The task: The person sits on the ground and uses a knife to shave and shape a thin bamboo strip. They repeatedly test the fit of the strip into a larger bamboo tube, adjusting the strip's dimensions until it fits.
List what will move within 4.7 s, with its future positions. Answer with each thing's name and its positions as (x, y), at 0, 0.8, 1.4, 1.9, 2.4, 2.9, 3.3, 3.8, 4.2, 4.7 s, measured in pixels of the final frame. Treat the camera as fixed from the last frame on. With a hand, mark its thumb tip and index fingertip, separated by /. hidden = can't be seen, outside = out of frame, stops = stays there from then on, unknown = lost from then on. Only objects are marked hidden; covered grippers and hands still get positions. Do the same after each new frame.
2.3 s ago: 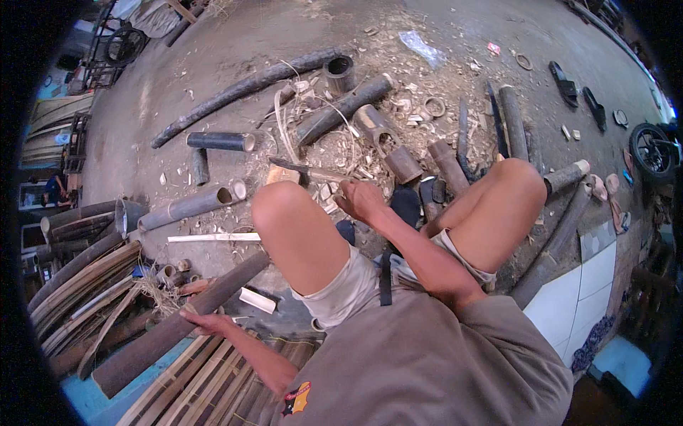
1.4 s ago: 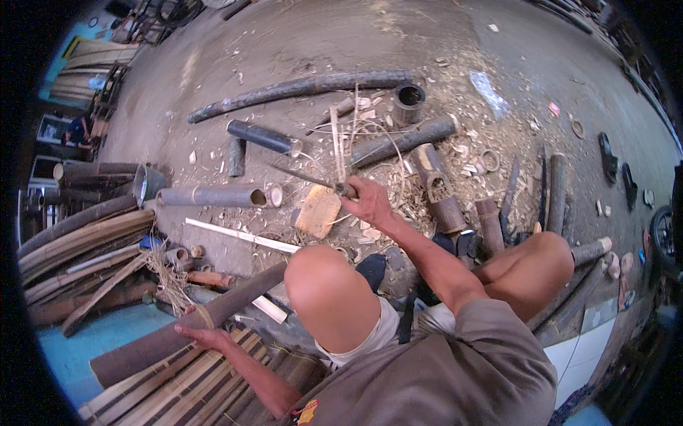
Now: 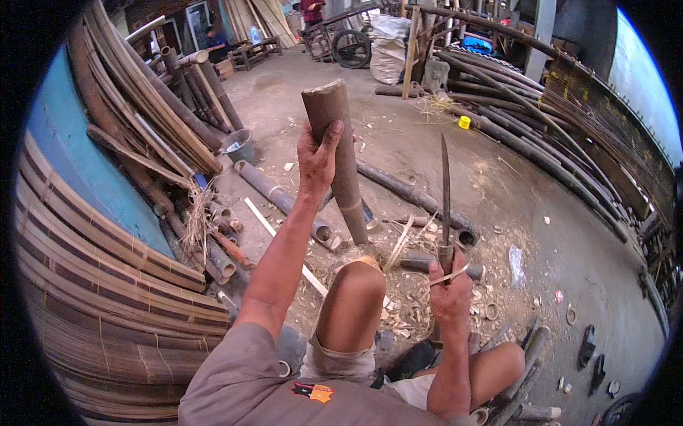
large knife with wooden handle: (446, 224) (403, 301) (488, 212) (404, 187) (412, 224) (421, 205) (370, 143) (342, 155) stops
wide brown split bamboo piece: (341, 165) (322, 186) (428, 236) (418, 209) (342, 156) (332, 167) (349, 181) stops
left hand: (338, 124)/(337, 120) (195, 156)/(212, 144) (280, 221)/(293, 220) (380, 177)/(364, 135) (382, 87)/(356, 79) (333, 123)/(323, 114) (341, 152)/(334, 146) (352, 174)/(349, 168) (351, 181)/(350, 169) (352, 182)/(353, 168)
right hand: (434, 264)/(450, 245) (409, 312)/(413, 311) (455, 238)/(454, 237) (392, 240)/(411, 219) (408, 259)/(408, 252) (412, 248)/(419, 230) (373, 210)/(387, 176) (359, 220)/(377, 183) (357, 228)/(377, 189) (360, 230)/(378, 193)

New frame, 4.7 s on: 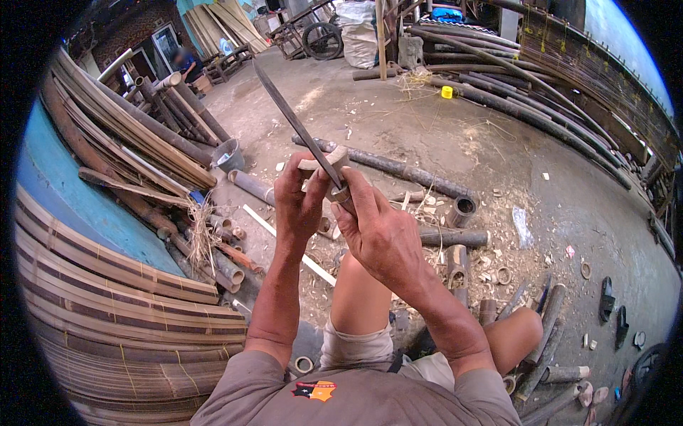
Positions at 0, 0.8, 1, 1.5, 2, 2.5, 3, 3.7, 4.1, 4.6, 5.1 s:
large knife with wooden handle: (313, 144) (320, 144) (321, 144) (329, 140) (361, 108) (398, 56) (381, 81) (352, 46) (387, 86) (413, 115) (405, 100)
wide brown split bamboo piece: (322, 165) (329, 164) (330, 163) (332, 159) (352, 165) (366, 135) (366, 151) (333, 139) (362, 138) (393, 145) (388, 137)
left hand: (326, 167)/(326, 155) (328, 167)/(329, 158) (330, 167)/(330, 159) (335, 162)/(332, 155) (361, 181)/(358, 170) (378, 165)/(375, 156) (354, 161)/(353, 153) outside (349, 10)/(343, 33) (365, 73)/(366, 63) (355, 78)/(354, 65)
right hand: (342, 212)/(353, 173) (346, 210)/(357, 172) (347, 209)/(358, 172) (348, 199)/(361, 167) (374, 163)/(389, 152) (401, 99)/(419, 101) (416, 116)/(432, 107) (381, 93)/(395, 91) (406, 111)/(420, 116) (422, 144)/(431, 146) (421, 124)/(428, 117)

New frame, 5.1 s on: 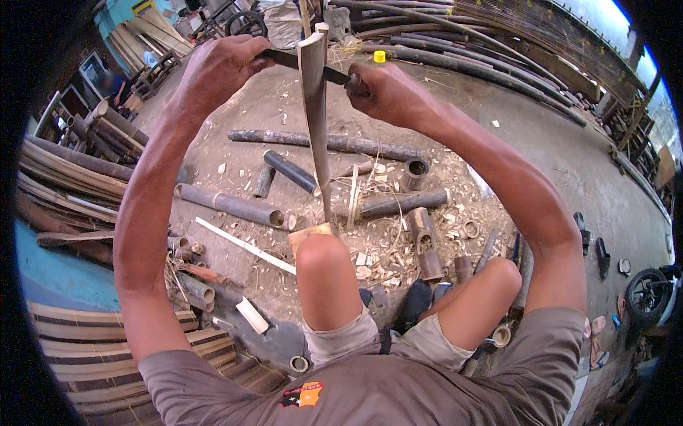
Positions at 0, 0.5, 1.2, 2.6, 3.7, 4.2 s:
large knife with wooden handle: (329, 73) (318, 82) (317, 126) (343, 169) (353, 201) (365, 186)
wide brown split bamboo piece: (317, 117) (303, 122) (302, 148) (305, 125) (317, 133) (342, 117)
left hand: (269, 61)/(267, 47) (273, 54)/(254, 34) (246, 34)/(262, 46) (319, 130)/(308, 120) (329, 160)/(323, 145) (327, 130)/(321, 123)
right hand: (351, 96)/(358, 86) (320, 108)/(334, 106) (314, 141)/(324, 142) (362, 191)/(373, 182) (365, 218)/(369, 211) (373, 202)/(376, 197)

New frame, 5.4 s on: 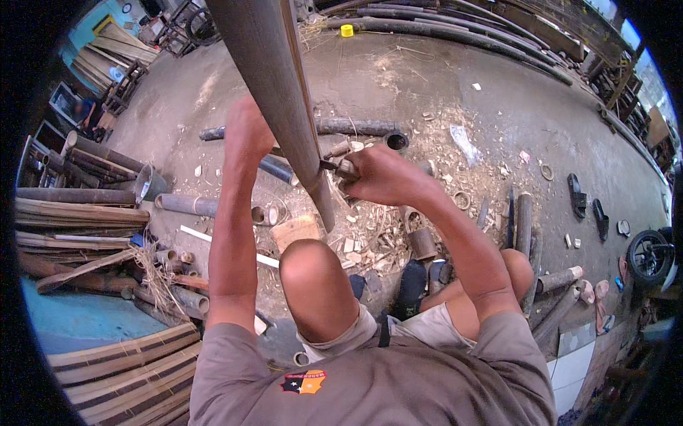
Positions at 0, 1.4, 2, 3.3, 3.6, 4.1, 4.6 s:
large knife with wooden handle: (329, 165) (340, 188) (346, 188) (340, 213) (346, 234) (332, 219) (332, 219)
wide brown split bamboo piece: (286, 106) (310, 149) (314, 128) (279, 128) (263, 160) (196, 223) (174, 260)
thin bamboo strip: hidden (324, 125) (333, 102) (384, 130) (382, 127) (412, 156) (406, 171)
left hand: (293, 137)/(286, 120) (327, 65)/(322, 83) (338, 57)/(334, 72) (300, 10)/(289, 15) (203, 46)/(212, 48) (105, 172)/(130, 167) (257, 242)/(254, 230)
right hand: (344, 196)/(348, 186) (352, 201)/(359, 197) (346, 47)/(344, 48) (449, 6)/(428, 26) outside (511, 58)/(494, 74) (517, 74)/(507, 96)

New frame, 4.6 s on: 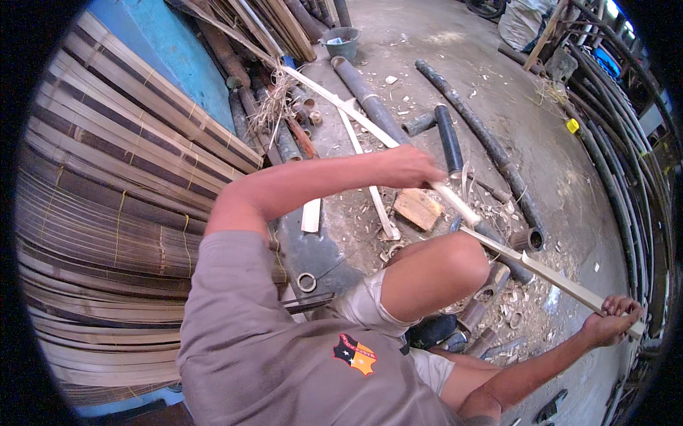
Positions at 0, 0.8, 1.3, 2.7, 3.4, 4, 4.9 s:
large knife with wooden handle: (455, 225) (455, 225) (455, 225) (438, 248) (468, 247) (523, 210) (476, 198)
wide brown split bamboo piece: (357, 117) hidden hidden hidden (303, 152) stops
thin bamboo strip: (550, 275) (591, 315) (496, 189) (431, 174) (399, 156) (413, 153) (407, 143)
left hand: (424, 188)/(434, 179) (394, 156)/(408, 136) (514, 164)/(520, 126) (375, 94)/(377, 108) (351, 102)/(361, 103) (372, 112)/(382, 111) (368, 106)/(381, 104)
right hand: (641, 304)/(627, 307) (594, 299)/(592, 300) (528, 260)/(542, 257) (431, 262)/(429, 268) (464, 259)/(456, 251) (516, 211)/(509, 199) (471, 195)/(470, 210)

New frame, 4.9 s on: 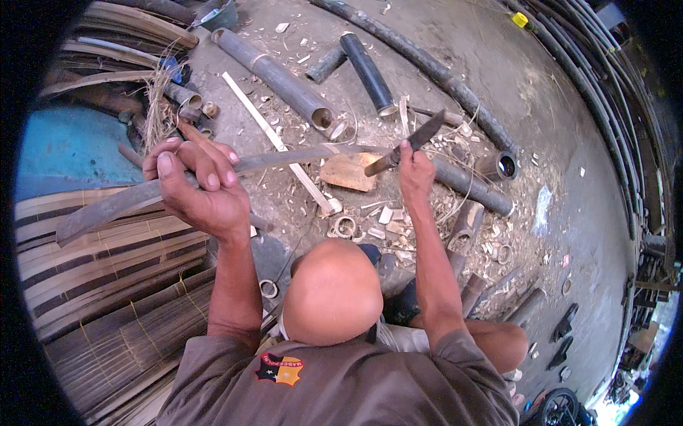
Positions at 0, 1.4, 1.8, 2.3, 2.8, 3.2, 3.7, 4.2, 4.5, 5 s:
large knife with wooden handle: (411, 142) (442, 187) (407, 225) (416, 201) (379, 198) (304, 144) (300, 132) (346, 143) (344, 137) (302, 146)
thin bamboo strip: (243, 165) (235, 136) (247, 144) (366, 188) (330, 243) (323, 286) (259, 224) (271, 179) (254, 153) (228, 173)
left hand: (157, 162)/(179, 137) (159, 127)/(176, 101) (33, 175)/(84, 81) unknown
right hand: (403, 143)/(408, 159) (434, 188)/(422, 185) (410, 224)/(403, 223) (402, 229)/(399, 227) (382, 255)/(388, 242) (321, 246)/(343, 228) (314, 215)/(336, 208) (349, 185)/(358, 185) (347, 173)/(356, 178) (312, 209)/(328, 206)

